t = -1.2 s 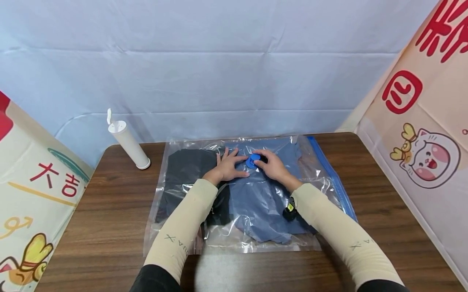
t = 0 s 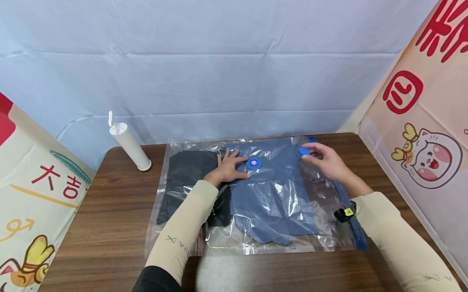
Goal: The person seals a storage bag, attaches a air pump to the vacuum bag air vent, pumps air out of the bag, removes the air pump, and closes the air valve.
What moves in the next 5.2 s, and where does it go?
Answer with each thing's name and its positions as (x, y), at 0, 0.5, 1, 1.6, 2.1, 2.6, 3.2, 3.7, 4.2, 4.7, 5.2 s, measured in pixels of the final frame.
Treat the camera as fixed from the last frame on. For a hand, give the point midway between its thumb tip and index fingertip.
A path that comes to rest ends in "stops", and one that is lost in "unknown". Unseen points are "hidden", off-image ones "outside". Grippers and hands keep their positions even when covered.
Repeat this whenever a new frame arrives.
round blue valve cap: (304, 151) (338, 163) (355, 176) (355, 181) stops
right hand: (306, 152) (340, 163) (357, 175) (358, 181) (358, 181) (358, 179) (321, 175) (301, 182) stops

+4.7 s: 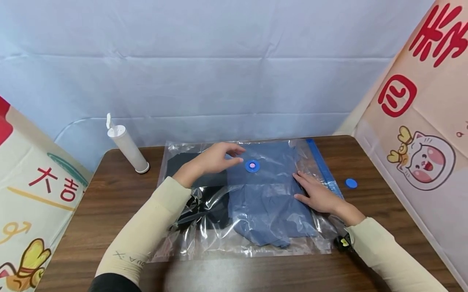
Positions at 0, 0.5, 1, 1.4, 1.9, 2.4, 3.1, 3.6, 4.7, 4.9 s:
white hand air pump: (129, 149) (129, 149) (129, 149) (129, 149) (129, 149) (130, 150) (130, 150) (132, 150) (167, 138) (181, 141)
left hand: (250, 156) (225, 152) (173, 164) (122, 165) (118, 148) (134, 145) (143, 142) (145, 140) (181, 134) (194, 134)

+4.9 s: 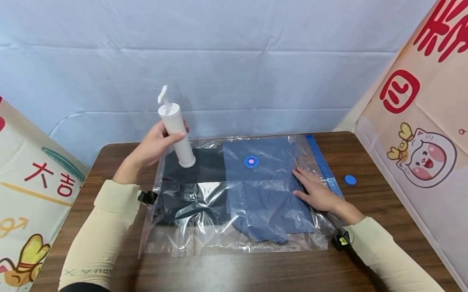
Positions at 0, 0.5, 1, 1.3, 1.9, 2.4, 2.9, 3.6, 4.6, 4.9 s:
white hand air pump: (178, 135) (208, 131) (235, 129) (248, 135) (255, 139) stops
left hand: (192, 129) (220, 122) (248, 120) (260, 124) (267, 131) (267, 133) (266, 134) (264, 129) stops

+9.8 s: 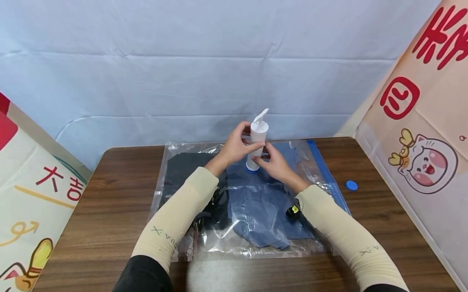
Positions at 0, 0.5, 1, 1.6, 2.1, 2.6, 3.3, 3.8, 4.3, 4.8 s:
right hand: (259, 149) (260, 148) (261, 149) (260, 149) (260, 148) (260, 149) (261, 149) (261, 148) (260, 149) (270, 143)

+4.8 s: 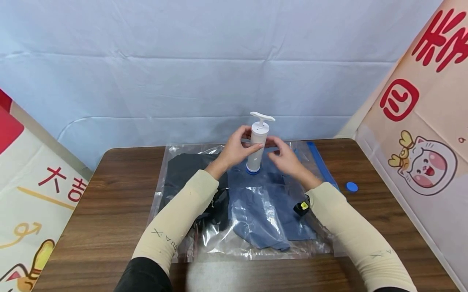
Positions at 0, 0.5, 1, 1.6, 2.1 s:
right hand: (271, 144) (276, 112) (263, 117) (262, 122) (262, 122)

